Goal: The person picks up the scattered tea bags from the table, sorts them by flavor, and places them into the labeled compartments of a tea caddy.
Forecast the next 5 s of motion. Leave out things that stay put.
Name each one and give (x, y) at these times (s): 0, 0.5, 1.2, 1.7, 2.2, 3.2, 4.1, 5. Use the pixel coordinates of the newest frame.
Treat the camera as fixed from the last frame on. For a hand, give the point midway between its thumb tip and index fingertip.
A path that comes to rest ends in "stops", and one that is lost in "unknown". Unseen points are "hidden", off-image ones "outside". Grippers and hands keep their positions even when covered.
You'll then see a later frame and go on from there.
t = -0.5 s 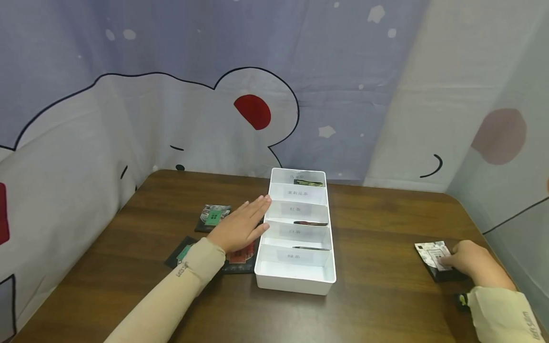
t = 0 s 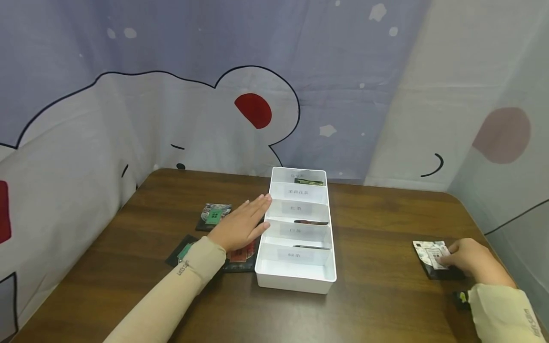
white and black tea bag: hidden (430, 253) (411, 238) (392, 223) (378, 215) (345, 210) (314, 232) (310, 244)

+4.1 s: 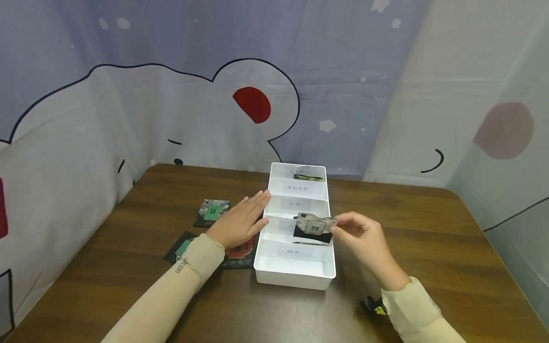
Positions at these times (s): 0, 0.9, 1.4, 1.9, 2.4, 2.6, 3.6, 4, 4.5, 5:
white and black tea bag: (314, 229) (310, 241) stops
right hand: (328, 225) (327, 242) (331, 230) (327, 221) (322, 219) unknown

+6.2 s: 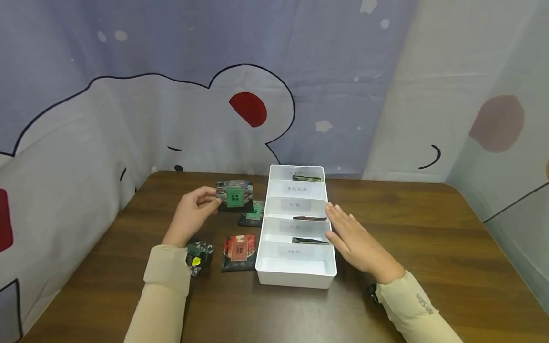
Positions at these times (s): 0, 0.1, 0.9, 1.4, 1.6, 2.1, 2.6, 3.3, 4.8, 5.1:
dark tea bag with green label: (234, 196) (237, 196) (271, 216) (285, 245) (289, 252) (290, 267) stops
left hand: (218, 197) (221, 197) (252, 218) (264, 243) (269, 249) (274, 260) (277, 263) (243, 206) (242, 199) (243, 200)

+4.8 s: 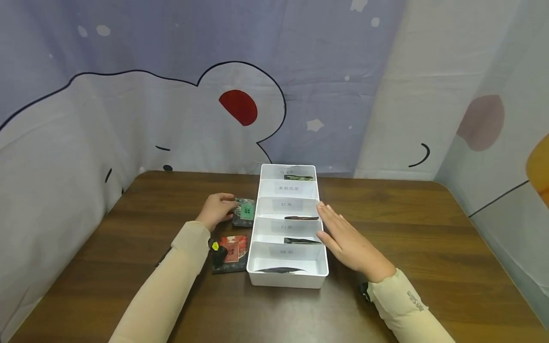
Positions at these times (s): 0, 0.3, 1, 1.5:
dark tea bag with green label: (244, 212) (245, 211) (240, 208) (233, 195)
left hand: (233, 199) (234, 200) (225, 197) (216, 187)

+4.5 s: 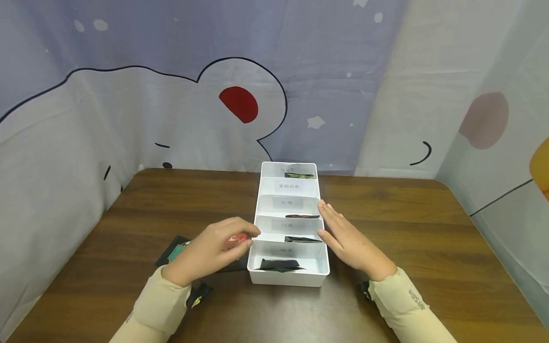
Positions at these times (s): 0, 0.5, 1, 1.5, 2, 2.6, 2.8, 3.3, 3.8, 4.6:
red and black tea bag: (236, 243) (236, 243) (236, 243) (230, 252) (231, 250) (228, 243) (229, 239) (229, 226) (227, 212) hidden
left hand: (253, 238) (228, 215) (222, 222) (227, 238) (227, 245) (224, 234) (222, 227) (220, 216) (216, 205) unknown

